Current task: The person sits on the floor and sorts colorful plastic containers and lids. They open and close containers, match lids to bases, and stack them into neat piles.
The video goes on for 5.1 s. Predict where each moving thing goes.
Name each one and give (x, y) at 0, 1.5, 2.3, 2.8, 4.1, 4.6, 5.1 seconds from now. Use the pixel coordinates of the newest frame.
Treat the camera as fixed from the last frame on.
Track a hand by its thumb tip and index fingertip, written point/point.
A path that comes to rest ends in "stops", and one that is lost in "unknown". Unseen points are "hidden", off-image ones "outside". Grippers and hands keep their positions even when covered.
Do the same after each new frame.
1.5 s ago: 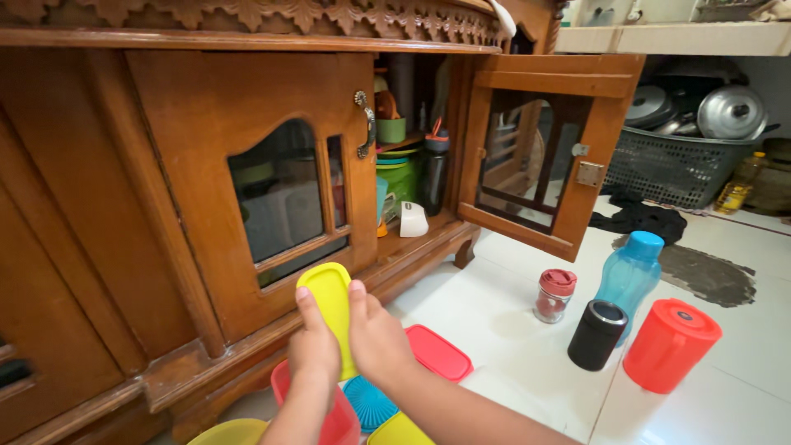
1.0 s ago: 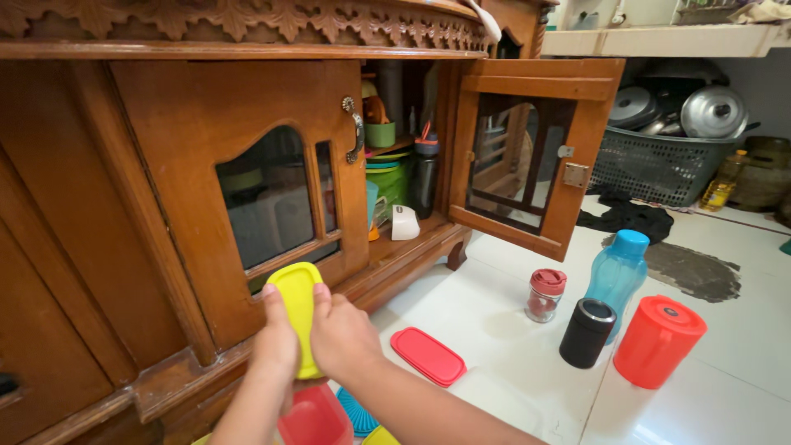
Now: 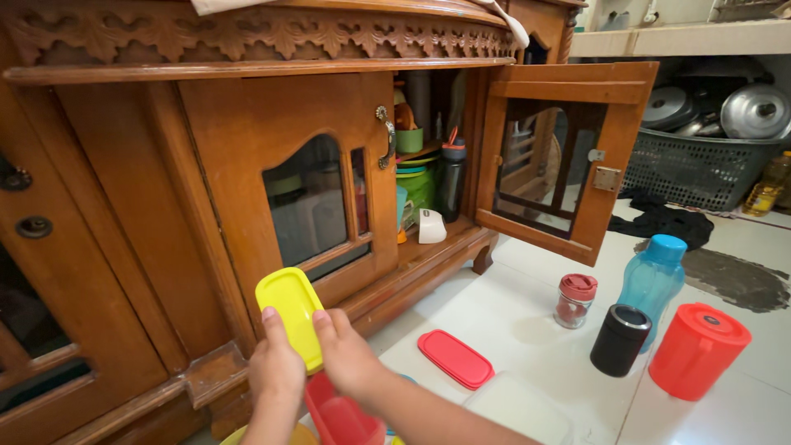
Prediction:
small yellow oblong lidded container: (292, 318) (325, 340) (248, 336) (200, 380) outside outside outside
left hand: (266, 311)/(294, 338) (307, 321)/(325, 334) (230, 331)/(272, 336) (136, 347)/(193, 355) outside outside outside
right hand: (317, 314)/(311, 321) (354, 301)/(324, 314) (276, 326)/(253, 346) (223, 373)/(207, 372) outside outside outside

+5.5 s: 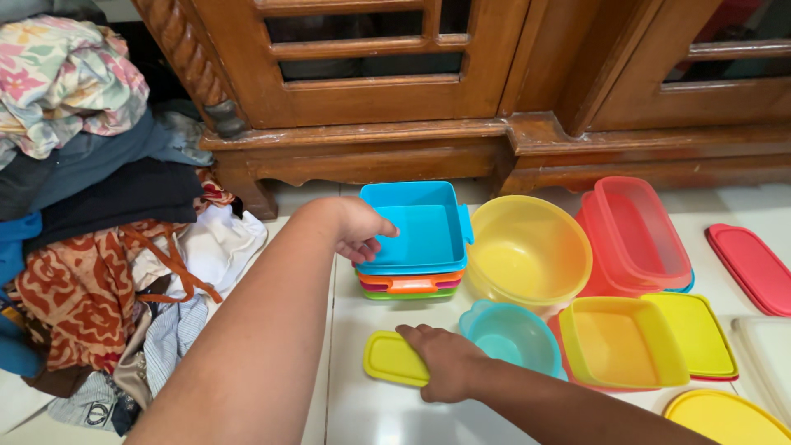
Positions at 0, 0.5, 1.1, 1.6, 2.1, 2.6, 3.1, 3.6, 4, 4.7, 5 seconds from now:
small yellow oblong lidded container: (398, 360) (396, 359) (445, 342) stops
translucent light blue bowl with tabs: (512, 340) (512, 340) (512, 340) (512, 340) (512, 340) (512, 340) (512, 340) (512, 340) (509, 335) (528, 324) (538, 284)
left hand: (398, 233)/(379, 243) (383, 241)/(368, 255) (371, 245)/(361, 254) (373, 287)/(364, 295) (385, 304)/(360, 302) (437, 261)/(428, 270) (456, 196)/(445, 216) (445, 169)/(431, 178) (444, 186)/(429, 207) (478, 201)/(461, 225) (500, 213)/(484, 245)
right hand: (428, 395)/(403, 327) (419, 389)/(397, 318) (435, 379)/(415, 323) (499, 352)/(481, 302) (498, 358)/(477, 308) (500, 336)/(473, 303) (489, 253)/(477, 222) (487, 316)/(479, 314) (481, 315)/(478, 305) (495, 278)/(488, 259) (511, 241)/(513, 228)

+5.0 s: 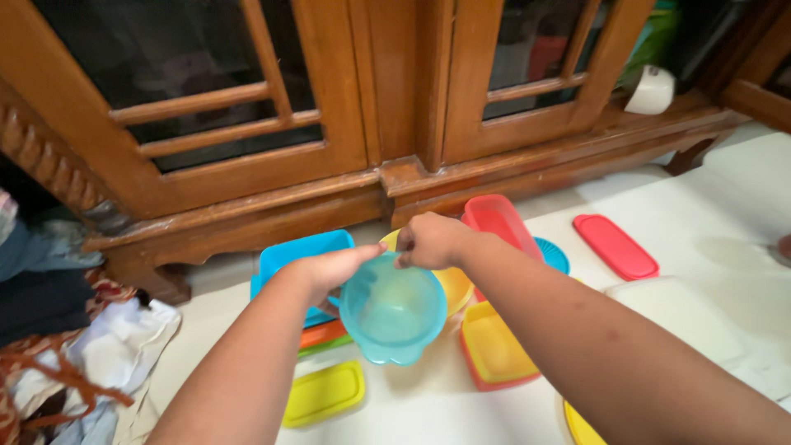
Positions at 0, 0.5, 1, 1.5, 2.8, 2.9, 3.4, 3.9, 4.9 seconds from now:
translucent light blue bowl with tabs: (393, 308) (464, 206) (631, 158) (758, 152) (558, 124) (575, 123) (692, 126) (760, 140) (680, 117)
left hand: (383, 247)/(384, 277) (392, 190)/(413, 222) (483, 185)/(492, 204) (557, 184)/(551, 195) (451, 154)/(454, 169) (464, 154)/(466, 171) (530, 169)/(527, 183) (569, 186)/(564, 202) (523, 179)/(515, 194)
right hand: (401, 269)/(404, 256) (445, 200)/(461, 201) (556, 184)/(564, 188) (645, 181)/(645, 194) (536, 155)/(531, 166) (547, 153)/(542, 165) (625, 167)/(623, 177) (671, 182)/(668, 192) (608, 198)/(598, 213)

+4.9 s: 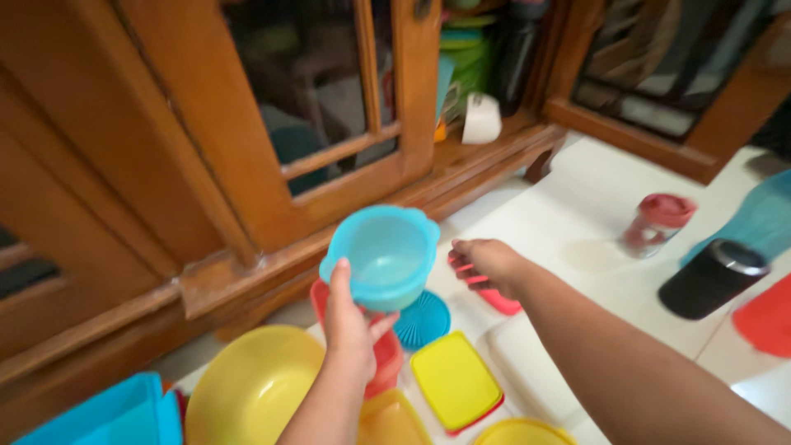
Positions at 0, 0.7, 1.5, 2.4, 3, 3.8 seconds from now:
translucent light blue bowl with tabs: (382, 257) (360, 281) (363, 282) (371, 271) (317, 252) (122, 313)
round blue ribbed lid: (421, 320) (421, 320) (419, 331) (434, 290) (431, 253) (231, 268)
left hand: (340, 261)/(352, 265) (317, 289)/(336, 294) (316, 291)/(333, 301) (324, 276)/(345, 287) (260, 251)/(293, 255) (38, 309)/(101, 319)
right hand: (454, 242)/(451, 258) (409, 315)/(424, 276) (405, 350)/(410, 292) (424, 277)/(430, 256) (436, 228)/(439, 210) (277, 218)/(287, 201)

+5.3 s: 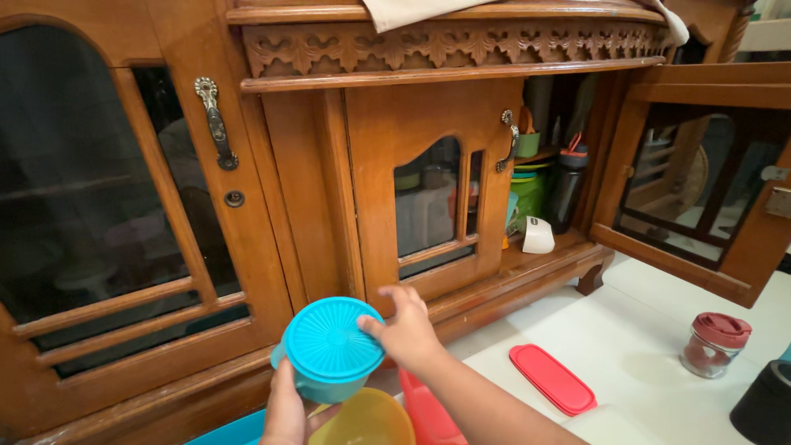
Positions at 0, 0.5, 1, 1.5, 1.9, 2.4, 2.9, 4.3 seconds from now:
translucent light blue bowl with tabs: (329, 377) (340, 383) (345, 364) (351, 362) (352, 361) (338, 321) (333, 313) (322, 369)
round blue ribbed lid: (335, 337) (347, 340) (349, 354) (354, 355) (354, 355) (340, 316) (335, 308) (322, 329)
left hand: (285, 349)/(304, 348) (295, 349)/(327, 347) (327, 344)/(322, 349) (339, 354)/(331, 350) (341, 357)/(309, 358) (328, 317)/(292, 318) (324, 309)/(285, 311) (281, 321)/(276, 334)
right hand: (361, 320)/(379, 293) (368, 328)/(377, 319) (359, 341)/(384, 322) (362, 343)/(388, 327) (365, 354)/(393, 329) (349, 315)/(384, 293) (344, 306)/(382, 285) (358, 314)/(363, 323)

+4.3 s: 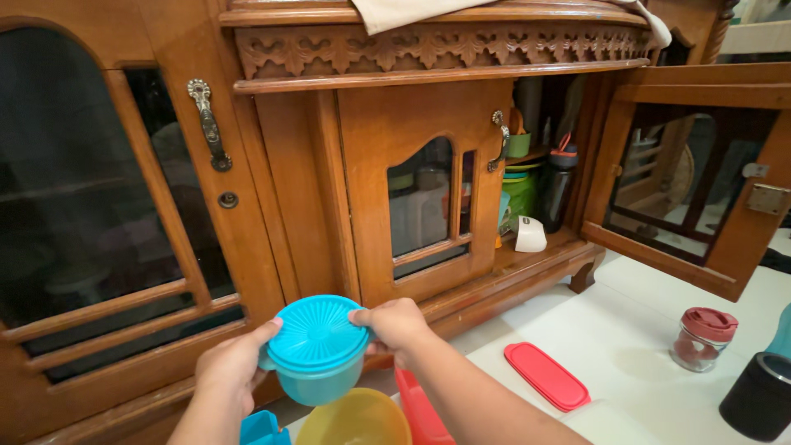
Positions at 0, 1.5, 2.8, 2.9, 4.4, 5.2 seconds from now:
translucent light blue bowl with tabs: (318, 370) outside outside outside outside outside
round blue ribbed lid: (318, 330) outside outside outside outside outside
left hand: (277, 322)/(271, 336) outside outside outside outside outside
right hand: (353, 314)/(358, 323) outside outside outside outside outside

